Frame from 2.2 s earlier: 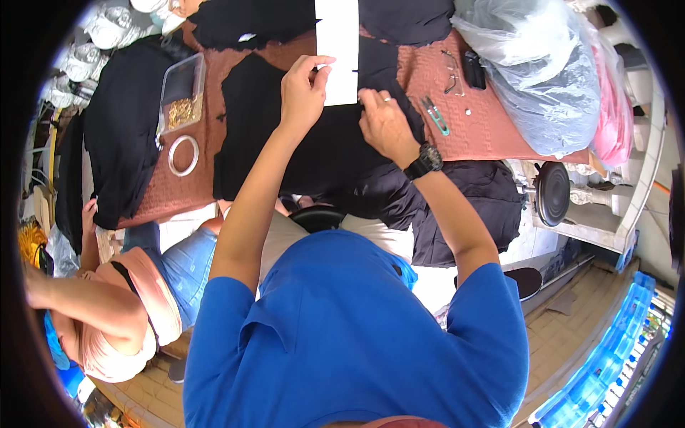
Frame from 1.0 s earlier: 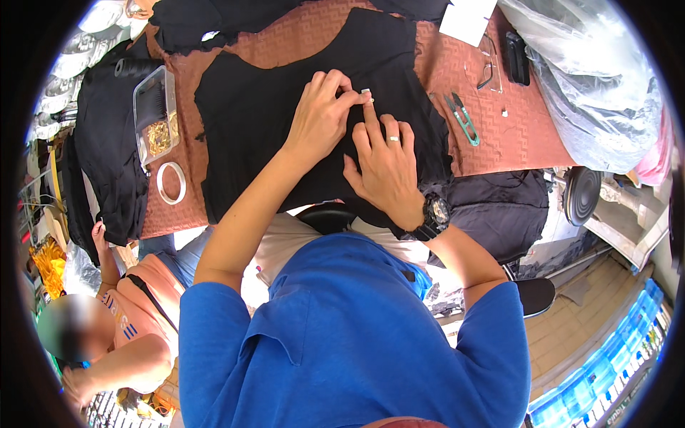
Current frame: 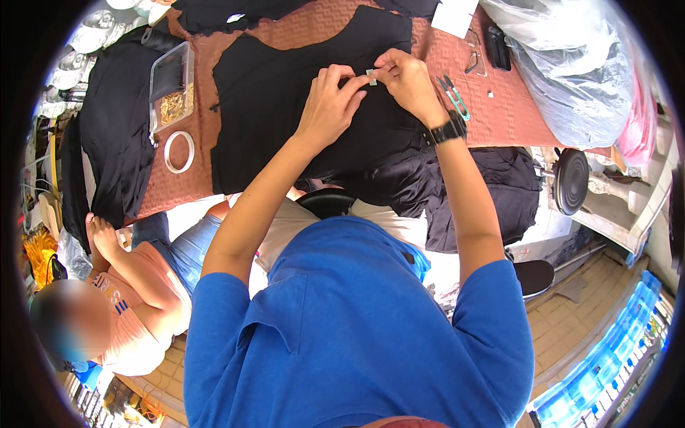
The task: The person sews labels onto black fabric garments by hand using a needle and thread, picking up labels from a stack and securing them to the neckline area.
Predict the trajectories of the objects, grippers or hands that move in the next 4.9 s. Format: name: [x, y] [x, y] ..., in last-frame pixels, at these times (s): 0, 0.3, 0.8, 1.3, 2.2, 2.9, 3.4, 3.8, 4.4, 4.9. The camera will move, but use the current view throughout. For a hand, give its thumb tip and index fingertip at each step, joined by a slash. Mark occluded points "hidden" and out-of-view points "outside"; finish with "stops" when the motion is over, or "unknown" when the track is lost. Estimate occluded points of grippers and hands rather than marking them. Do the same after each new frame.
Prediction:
small label with pale tape: [371, 77] [372, 78] [373, 77] [372, 78] [370, 81] [370, 81] [370, 81] [370, 81] [370, 81] [350, 81]
left hand: [363, 94]/[370, 79] [367, 98]/[374, 84] [354, 87]/[366, 74] [371, 99]/[377, 82] [345, 102]/[353, 85] [301, 149]/[303, 134] [303, 144]/[307, 131] [320, 65]/[317, 47] [335, 67]/[321, 54] [329, 60]/[314, 42]
right hand: [375, 70]/[380, 66] [371, 73]/[381, 67] [378, 63]/[383, 62] [402, 88]/[397, 80] [461, 49]/[462, 41] [450, 41]/[453, 15] [449, 43]/[448, 15] [470, 48]/[468, 40] [444, 88]/[441, 85] [397, 56]/[397, 59]

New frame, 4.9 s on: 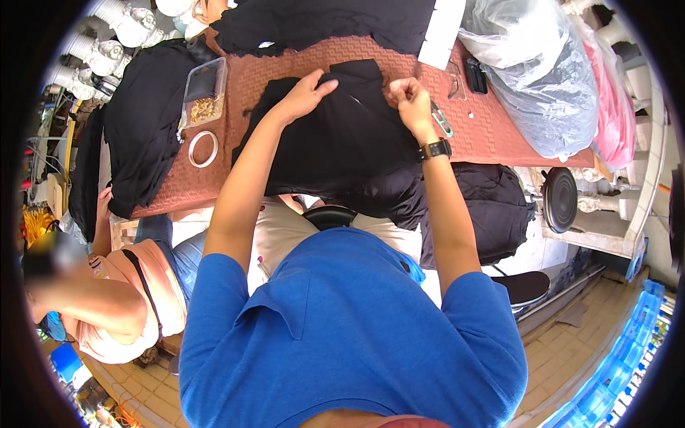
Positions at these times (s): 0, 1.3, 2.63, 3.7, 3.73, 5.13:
small label with pale tape: [355, 101] [341, 121] [330, 110] [331, 114] stops
left hand: [339, 85]/[327, 73] [325, 121]/[344, 110] [330, 110]/[321, 77] [333, 117]/[321, 83] stops
right hand: [393, 85]/[393, 87] [386, 82]/[384, 82] [352, 130]/[337, 111] [352, 129]/[343, 110] [352, 129]/[342, 110] [344, 116]/[339, 107]

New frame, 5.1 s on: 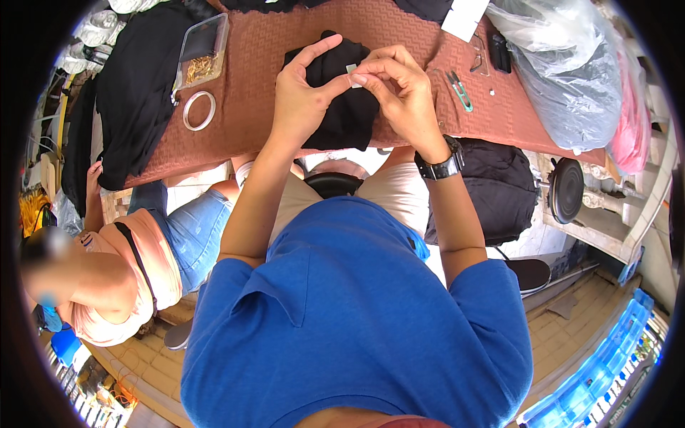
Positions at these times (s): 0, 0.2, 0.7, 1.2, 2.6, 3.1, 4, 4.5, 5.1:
small label with pale tape: [353, 75] [349, 74] [343, 61] [335, 75] [346, 67] [345, 69] [349, 78] [349, 72] [339, 65]
left hand: [351, 76]/[339, 40] [347, 75]/[334, 42] [344, 67]/[328, 34] [333, 77]/[332, 56] [346, 75]/[334, 42] [346, 76]/[334, 43] [347, 84]/[341, 49] [349, 79]/[338, 47] [339, 70]/[328, 40]
right hand: [362, 77]/[358, 67] [399, 58]/[397, 53] [424, 81]/[418, 70] [361, 79]/[360, 72] [373, 77]/[366, 67] [372, 77]/[364, 68] [368, 83]/[365, 77] [361, 80]/[356, 71] [440, 66]/[440, 55]

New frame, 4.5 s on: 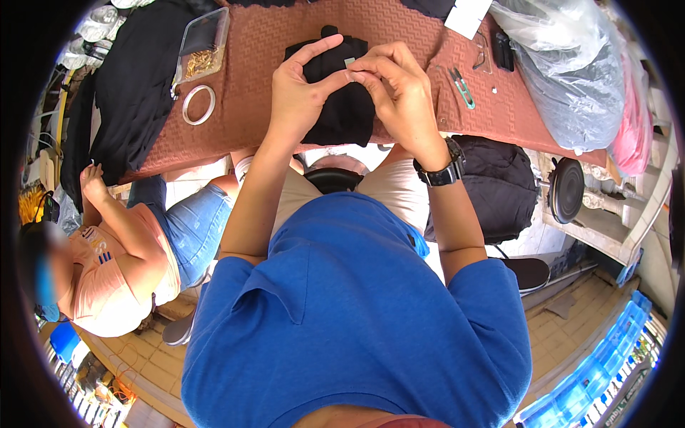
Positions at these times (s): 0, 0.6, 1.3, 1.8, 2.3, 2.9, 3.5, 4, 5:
small label with pale tape: [350, 66] [340, 60] [332, 52] [338, 57] [339, 61] [345, 62] [344, 64] [348, 67] [352, 72]
left hand: [350, 74]/[339, 42] [339, 64]/[329, 34] [333, 59]/[320, 27] [339, 64]/[325, 29] [338, 69]/[328, 33] [345, 71]/[335, 36] [345, 73]/[334, 38] [348, 77]/[338, 41] [354, 76]/[341, 46]
right hand: [362, 74]/[357, 65] [443, 60]/[443, 50] [378, 183]/[375, 173] [312, 231]/[308, 234] [373, 73]/[372, 68] [376, 72]/[366, 62] [374, 73]/[363, 63] [375, 72]/[366, 66] [374, 61]/[370, 59]

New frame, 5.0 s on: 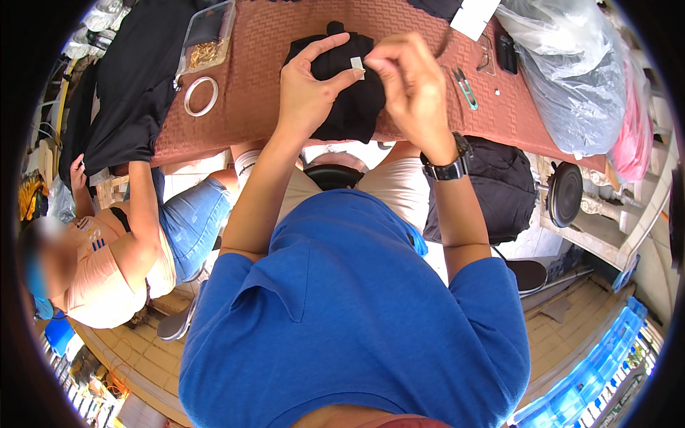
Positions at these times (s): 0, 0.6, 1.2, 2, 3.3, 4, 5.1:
right hand: [381, 57]/[377, 54] [389, 67]/[384, 61] [383, 69]/[373, 59] [385, 71]/[377, 66] [428, 73]/[423, 67] [373, 74]/[372, 62] [371, 69]/[384, 46]

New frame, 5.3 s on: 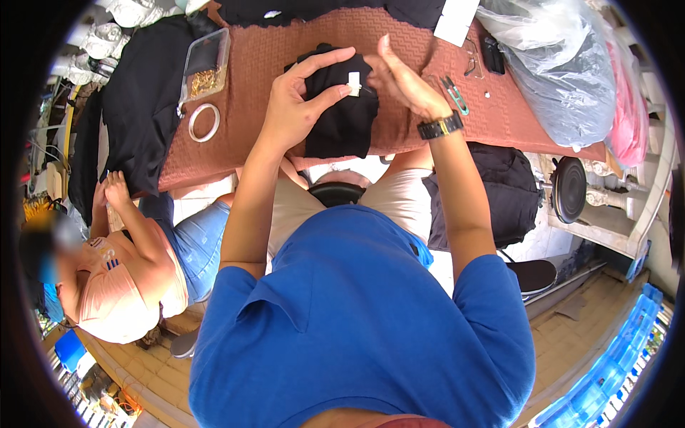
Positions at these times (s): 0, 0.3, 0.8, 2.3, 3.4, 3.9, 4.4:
black sleeveless garment: [340, 106] [340, 94] [338, 92] [326, 98] stops
small label with pale tape: [354, 83] [338, 77] hidden hidden hidden hidden hidden
sewing needle with thread: hidden hidden [334, 57] [317, 80] hidden hidden hidden
left hand: [351, 94]/[352, 55] [331, 85]/[334, 52] [305, 55]/[329, 72] [292, 79]/[323, 73] [333, 92]/[335, 92] [295, 78]/[323, 73] [311, 71]/[337, 68]
right hand: [387, 42]/[358, 63] [344, 38]/[338, 38] [315, 46]/[310, 39] [343, 133]/[344, 126] [305, 209]/[295, 201] [419, 123]/[423, 120] [465, 95]/[468, 95]

